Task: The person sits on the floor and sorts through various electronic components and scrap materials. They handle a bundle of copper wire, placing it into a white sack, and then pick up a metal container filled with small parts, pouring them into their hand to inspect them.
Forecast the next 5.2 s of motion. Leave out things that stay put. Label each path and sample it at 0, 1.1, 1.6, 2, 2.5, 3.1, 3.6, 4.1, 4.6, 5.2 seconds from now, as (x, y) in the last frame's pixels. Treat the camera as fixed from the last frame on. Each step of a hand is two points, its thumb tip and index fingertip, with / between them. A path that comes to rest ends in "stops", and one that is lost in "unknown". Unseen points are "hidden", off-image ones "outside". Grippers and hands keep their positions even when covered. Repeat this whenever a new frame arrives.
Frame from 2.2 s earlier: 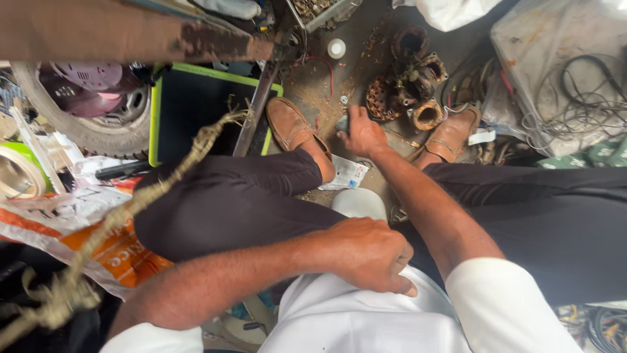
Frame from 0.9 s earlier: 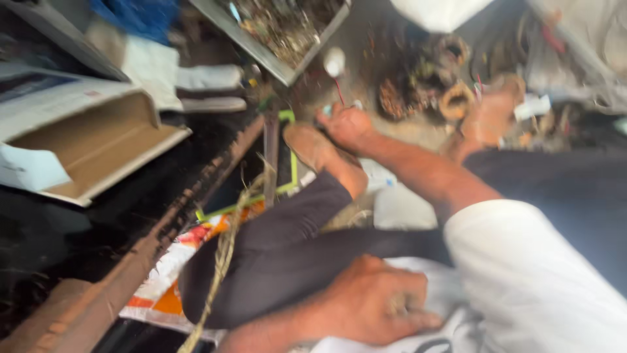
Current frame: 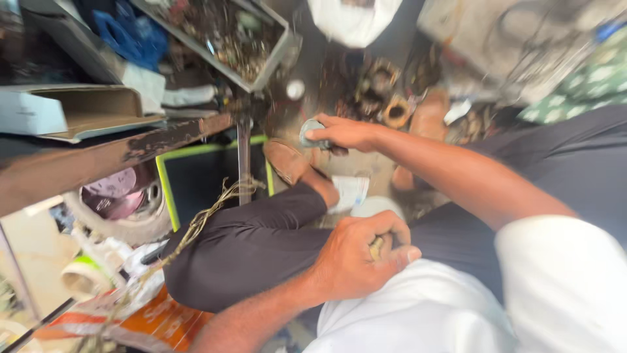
grey cup-shaped metal fitting: (312, 134) (349, 179) (343, 191) (340, 191) (334, 190) (334, 191) (344, 160) (368, 115) hidden hidden
handful of small brass fittings and bolts: (377, 247) (315, 214) hidden hidden hidden hidden hidden (311, 229) (324, 207) (348, 180)
left hand: (408, 254)/(395, 245) (340, 201)/(344, 190) (327, 195)/(340, 212) (321, 196)/(340, 210) (325, 198)/(346, 203) (333, 204)/(349, 199) (313, 205)/(322, 197) (301, 200)/(310, 196) (300, 188)/(322, 186) (317, 180)/(343, 145)
right hand: (312, 138)/(311, 136) (354, 181)/(326, 158) (346, 185)/(321, 173) (344, 181)/(320, 176) (347, 185)/(321, 172) (350, 177)/(324, 170) (365, 146)/(343, 159) (410, 118)/(390, 93) (382, 118)/(355, 120) (383, 124)/(349, 120)

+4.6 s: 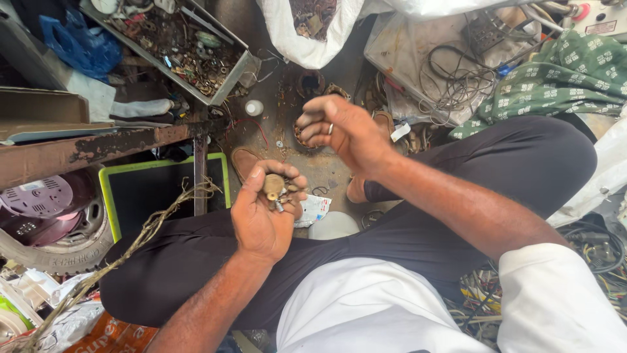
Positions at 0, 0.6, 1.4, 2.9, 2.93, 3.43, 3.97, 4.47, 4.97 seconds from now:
handful of small brass fittings and bolts: (278, 190) (302, 160) (311, 152) (297, 177) (297, 178) (296, 176) (389, 60) hidden hidden
left hand: (254, 170)/(277, 169) (272, 158)/(299, 125) (284, 156)/(281, 124) (247, 223)/(260, 128) (245, 224)/(262, 130) (187, 248)/(222, 165) (171, 223)/(212, 173) (173, 202)/(209, 164) (236, 154)/(253, 161)
right hand: (336, 104)/(311, 108) (337, 111)/(305, 105) (341, 120)/(307, 107) (307, 146)/(276, 141) (306, 147)/(275, 142) (307, 141)/(281, 137) (425, 40)/(399, 24) outside outside

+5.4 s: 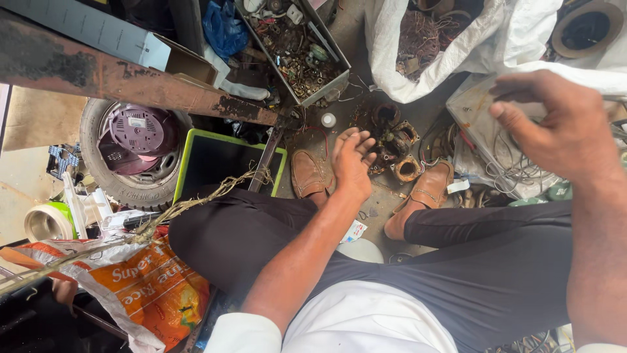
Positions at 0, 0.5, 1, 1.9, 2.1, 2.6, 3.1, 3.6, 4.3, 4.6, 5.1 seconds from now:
brass ring with attached fitting: hidden hidden hidden hidden hidden hidden hidden outside (385, 141) (363, 148) (367, 143)
short brass bushing: hidden hidden hidden hidden hidden hidden hidden hidden hidden (397, 134) (424, 121)
tarnished brass valve piece: hidden hidden hidden hidden hidden hidden hidden outside (399, 120) (376, 126) (379, 122)
small brass terminal piece: hidden hidden hidden hidden hidden hidden hidden hidden (388, 166) (370, 169) (371, 162)
left hand: (355, 136)/(354, 131) (381, 80)/(380, 76) outside outside outside outside outside outside (381, 117)/(404, 106) (362, 123)/(381, 110) (366, 121)/(380, 105)
right hand: (495, 104)/(505, 84) (472, 131)/(474, 101) (475, 167)/(470, 126) (463, 198)/(457, 160) (463, 197)/(454, 166) (463, 199)/(462, 159) (467, 198)/(465, 158) (473, 160)/(468, 120) (402, 146)/(416, 104) (401, 146)/(404, 112) (445, 123)/(421, 104)

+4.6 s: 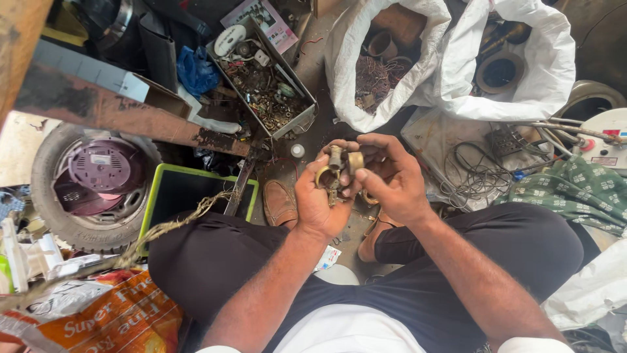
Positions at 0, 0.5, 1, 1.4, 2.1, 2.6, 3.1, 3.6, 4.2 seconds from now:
brass ring with attached fitting: (326, 177) (329, 173) (344, 183) (342, 179) (347, 174) (346, 161) (344, 160) (351, 154) (358, 147)
short brass bushing: (356, 163) (377, 150) hidden hidden (403, 163) hidden hidden hidden hidden
tarnished brass valve piece: (336, 157) (338, 152) (354, 160) (388, 144) (411, 140) hidden hidden hidden hidden
small brass terminal piece: (334, 197) (334, 190) (344, 198) (343, 195) (344, 191) (341, 178) stops
left hand: (323, 155)/(339, 142) (326, 153)/(337, 137) (345, 158)/(351, 150) (329, 154)/(350, 153) (329, 157)/(350, 160) (327, 155)/(351, 143) (326, 153)/(345, 145) (328, 153)/(346, 153) (328, 154)/(349, 153)
right hand: (360, 174)/(360, 143) (396, 151)/(373, 135) (367, 174)/(367, 148) (398, 144)/(388, 135) (420, 136)/(394, 146) (397, 157)/(387, 160) (354, 185)/(358, 166) (366, 172)/(374, 159) (374, 166)/(381, 151)

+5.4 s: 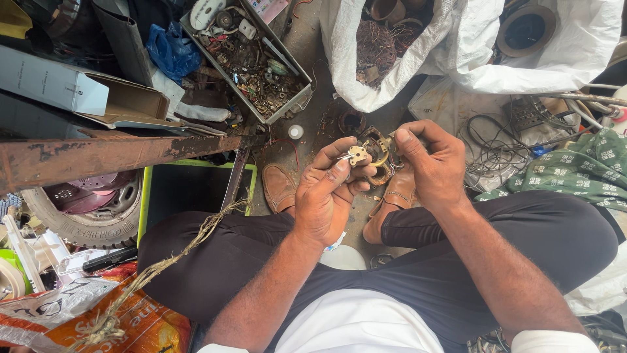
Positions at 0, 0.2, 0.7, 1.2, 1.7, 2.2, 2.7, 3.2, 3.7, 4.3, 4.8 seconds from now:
brass ring with attached fitting: (379, 156) (376, 159) (367, 167) (382, 167) (569, 40) hidden hidden hidden hidden hidden hidden
small brass terminal piece: (357, 155) (353, 153) (352, 153) (364, 159) (341, 177) (336, 182) (338, 168) (356, 178) hidden hidden hidden
left hand: (342, 161)/(351, 141) (343, 161)/(349, 144) (339, 157)/(342, 151) (342, 156)/(351, 149) (335, 158)/(350, 155) (329, 162)/(343, 160) (333, 165)/(343, 141) (327, 171)/(357, 141) (326, 165)/(349, 137) (346, 154)/(352, 138) (321, 49)/(320, 40)
right hand: (400, 136)/(395, 136) (396, 139)/(390, 141) (392, 148)/(385, 151) (410, 140)/(403, 140) outside outside outside (362, 189)/(353, 163) (447, 126)/(449, 121) outside (542, 109)/(562, 83)

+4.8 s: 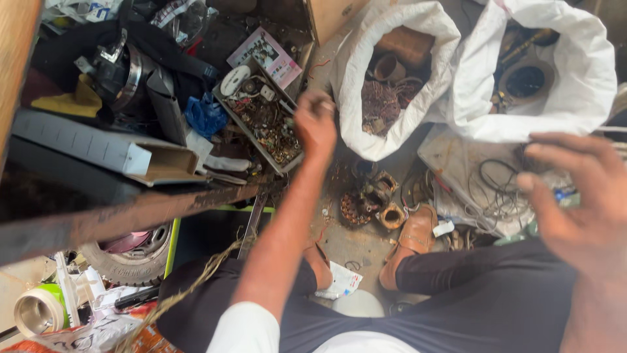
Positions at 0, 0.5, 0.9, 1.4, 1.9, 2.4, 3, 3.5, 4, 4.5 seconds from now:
left hand: (326, 106)/(325, 99) (283, 50)/(288, 37) (283, 44)/(283, 33) (282, 52)/(282, 37) (245, 2)/(244, 1) (265, 43)/(258, 28) (241, 9)/(231, 8) (252, 18)/(229, 12) (253, 17)/(242, 18) (273, 4)/(260, 11)
right hand: (522, 175)/(535, 154) (476, 217)/(480, 180) (471, 222)/(476, 186) (468, 229)/(472, 188) (470, 228)/(474, 189) (464, 230)/(471, 191) (479, 242)/(479, 205) (490, 235)/(474, 218) (477, 231)/(460, 215) (456, 226)/(449, 184)

